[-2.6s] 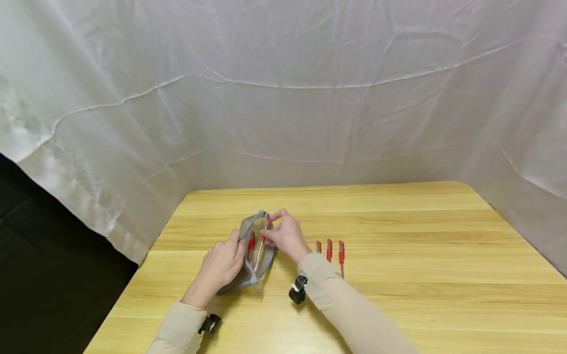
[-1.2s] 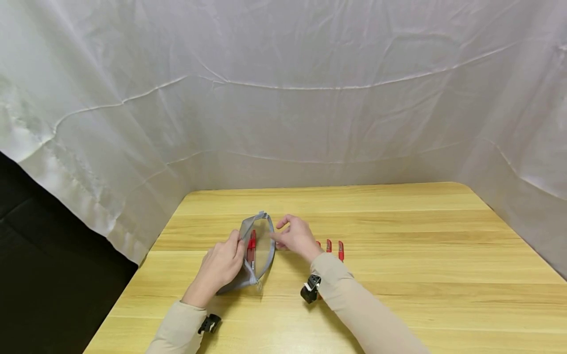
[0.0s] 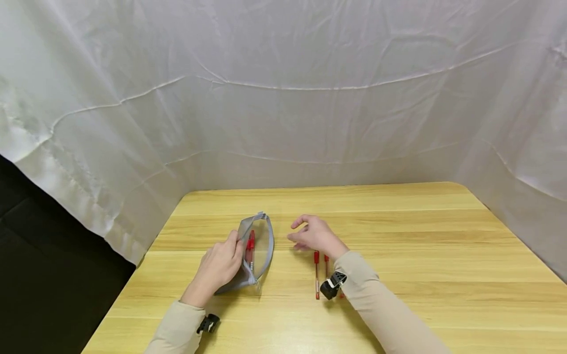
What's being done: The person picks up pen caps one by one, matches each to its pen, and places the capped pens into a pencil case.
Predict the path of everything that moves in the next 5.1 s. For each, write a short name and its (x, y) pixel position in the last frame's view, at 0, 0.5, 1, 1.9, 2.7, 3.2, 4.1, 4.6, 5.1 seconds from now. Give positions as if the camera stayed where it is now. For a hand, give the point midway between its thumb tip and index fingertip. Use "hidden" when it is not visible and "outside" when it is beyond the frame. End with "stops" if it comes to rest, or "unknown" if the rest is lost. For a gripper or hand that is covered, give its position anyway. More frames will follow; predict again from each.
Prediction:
red capped pen: (317, 272) (317, 272) (317, 272) (315, 270) (309, 267) (303, 266) (277, 249) (272, 246) (266, 242)
right hand: (292, 233) (302, 236) (312, 241) (312, 246) (303, 247) (298, 245) (278, 226) (275, 223) (271, 221)

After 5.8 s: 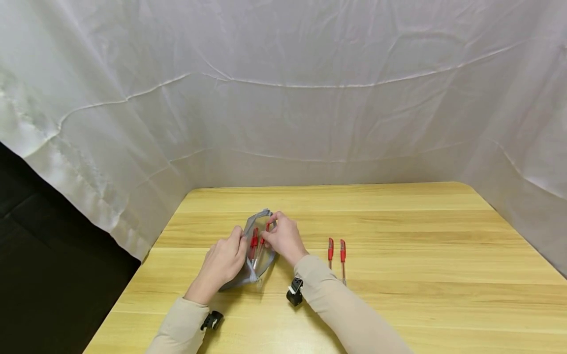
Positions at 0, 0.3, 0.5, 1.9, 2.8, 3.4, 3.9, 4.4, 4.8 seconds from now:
right hand: (266, 229) (266, 230) (266, 231) (283, 231) (294, 231) (304, 232) (314, 233) (324, 234) (330, 238)

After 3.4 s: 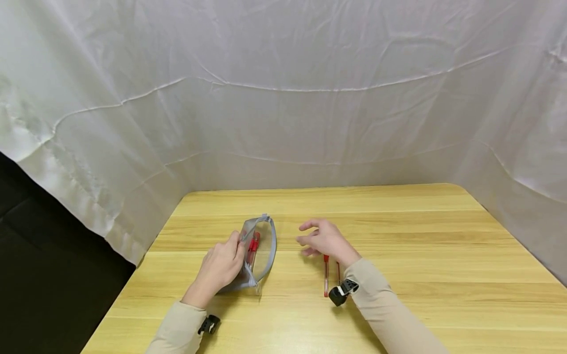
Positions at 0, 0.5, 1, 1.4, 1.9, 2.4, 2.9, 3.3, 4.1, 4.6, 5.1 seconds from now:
red capped pen: (326, 270) (326, 270) (326, 270) (326, 270) (327, 269) (325, 268) (317, 268) (311, 270) (293, 259) (276, 243) (266, 248)
right hand: (300, 234) (310, 235) (319, 236) (326, 240) (326, 245) (319, 245) (311, 248) (305, 249) (291, 235) (280, 222) (272, 226)

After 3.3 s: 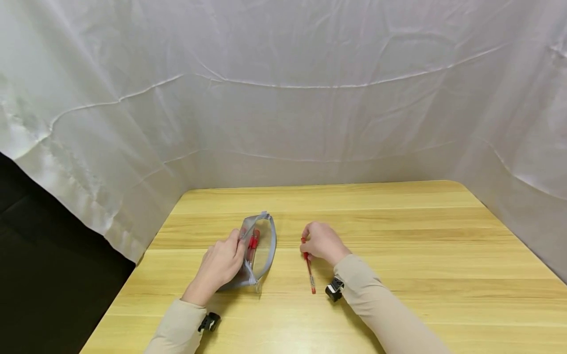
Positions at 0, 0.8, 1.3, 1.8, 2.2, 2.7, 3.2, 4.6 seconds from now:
red capped pen: (309, 267) (291, 257) (275, 241) (265, 246) (261, 248) stops
right hand: (305, 247) (290, 232) (279, 220) (271, 224) (266, 229) (266, 232) stops

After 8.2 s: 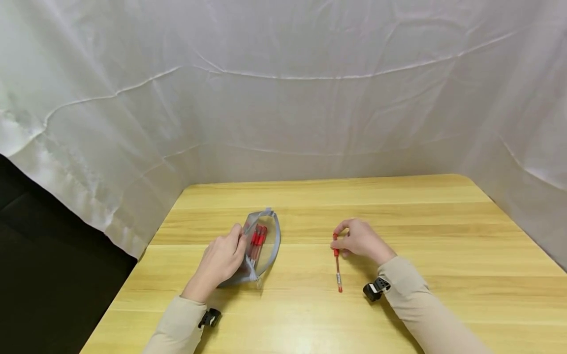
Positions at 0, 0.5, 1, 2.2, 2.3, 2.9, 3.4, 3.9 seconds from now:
red capped pen: (338, 264) (329, 253) (327, 255) (301, 239) (297, 237) (277, 234) (268, 241) (259, 245)
right hand: (334, 242) (326, 241) (323, 240) (309, 220) (307, 218) (289, 213) (280, 218) (275, 223)

